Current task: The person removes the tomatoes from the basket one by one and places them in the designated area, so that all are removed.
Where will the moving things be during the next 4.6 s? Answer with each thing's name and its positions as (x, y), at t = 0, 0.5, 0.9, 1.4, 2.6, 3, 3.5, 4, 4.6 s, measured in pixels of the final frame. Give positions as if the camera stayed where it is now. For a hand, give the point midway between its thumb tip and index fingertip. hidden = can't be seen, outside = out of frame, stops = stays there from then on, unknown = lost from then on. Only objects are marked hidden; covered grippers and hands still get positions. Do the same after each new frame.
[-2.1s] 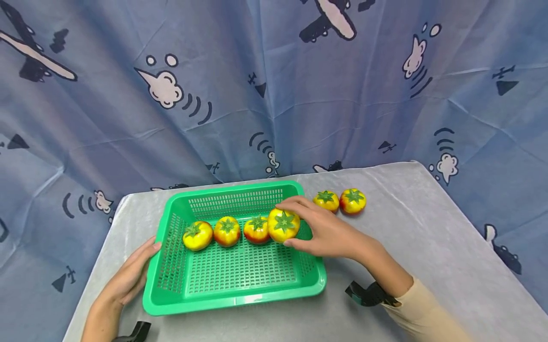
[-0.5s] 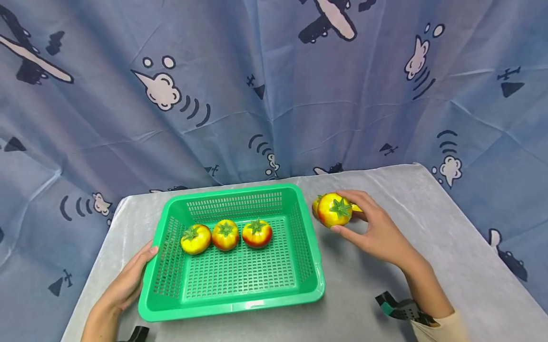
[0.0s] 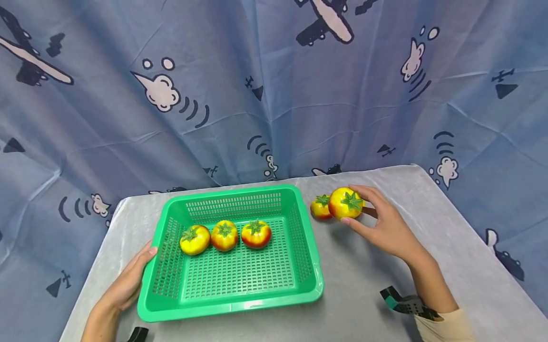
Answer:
yellow-red tomato: (345, 204) (352, 201) (360, 200) (369, 200) (380, 205) (380, 206) (375, 207) stops
right hand: (353, 204) (360, 199) (366, 198) (375, 198) (388, 203) (387, 202) (383, 204) (384, 202) (390, 200)

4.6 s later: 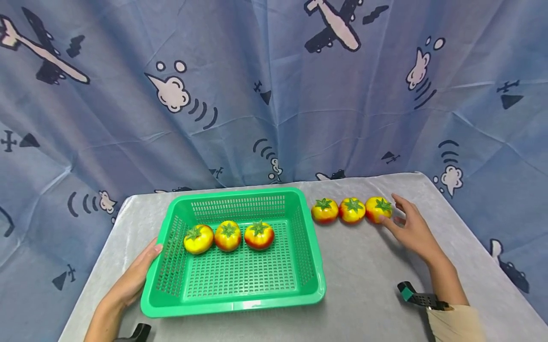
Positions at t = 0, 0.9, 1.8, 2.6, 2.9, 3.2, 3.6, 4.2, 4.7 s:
right hand: (393, 206) (377, 200) (322, 203) (288, 204) (279, 207) (269, 213) (262, 218) (259, 226) (257, 235)

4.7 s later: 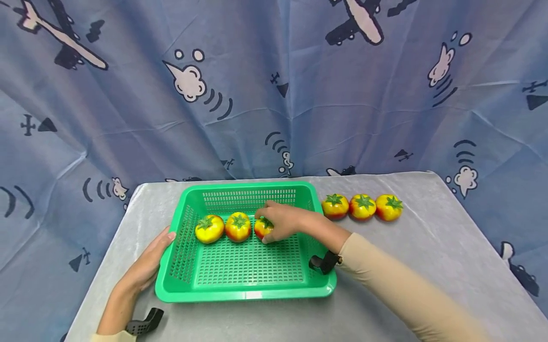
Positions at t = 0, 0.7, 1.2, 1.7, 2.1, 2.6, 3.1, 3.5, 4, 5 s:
yellow-red tomato: (265, 228) (266, 229) (265, 230) (271, 225) (277, 221) (286, 218) (301, 212) (315, 214) (332, 215) (346, 222)
right hand: (268, 228) (269, 229) (269, 230) (275, 226) (280, 222) (290, 219) (305, 212) (318, 214) (335, 214) (350, 222)

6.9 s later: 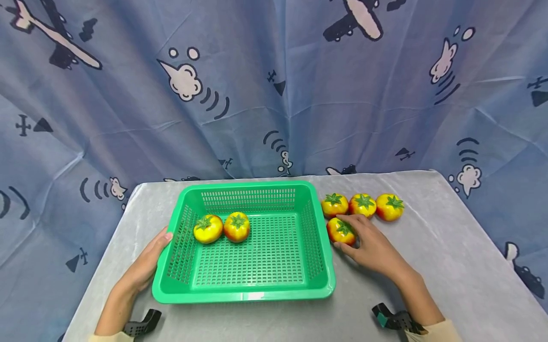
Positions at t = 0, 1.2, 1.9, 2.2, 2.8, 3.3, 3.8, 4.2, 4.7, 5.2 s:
right hand: (346, 229) (346, 229) (347, 226) (347, 227) (347, 223) (334, 214) (323, 208) (309, 204) (290, 205) (269, 206)

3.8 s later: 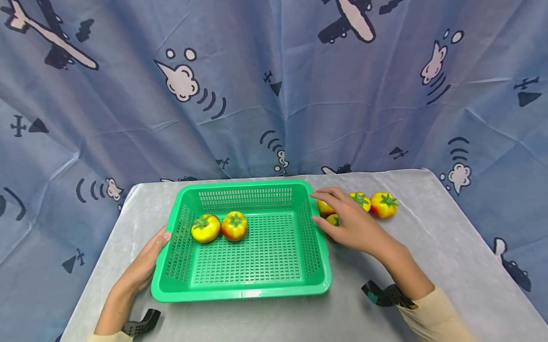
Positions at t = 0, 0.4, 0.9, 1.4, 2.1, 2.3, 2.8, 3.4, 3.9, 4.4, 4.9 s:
right hand: (319, 207) (306, 203) (287, 204) (266, 205) (241, 218) (238, 217) (235, 223) (237, 222) (236, 227) stops

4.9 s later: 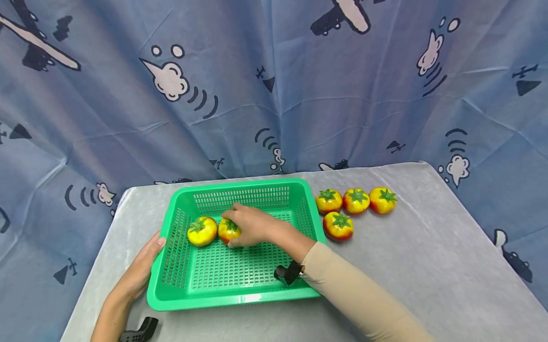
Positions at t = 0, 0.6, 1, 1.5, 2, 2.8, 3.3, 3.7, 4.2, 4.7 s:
yellow-red tomato: (230, 230) (229, 227) (228, 224) (234, 223) (250, 223) (280, 228) (308, 225) (327, 225) (347, 223) (359, 220)
right hand: (234, 230) (233, 227) (232, 223) (236, 224) (253, 223) (285, 227) (313, 224) (332, 222) (353, 220) (363, 218)

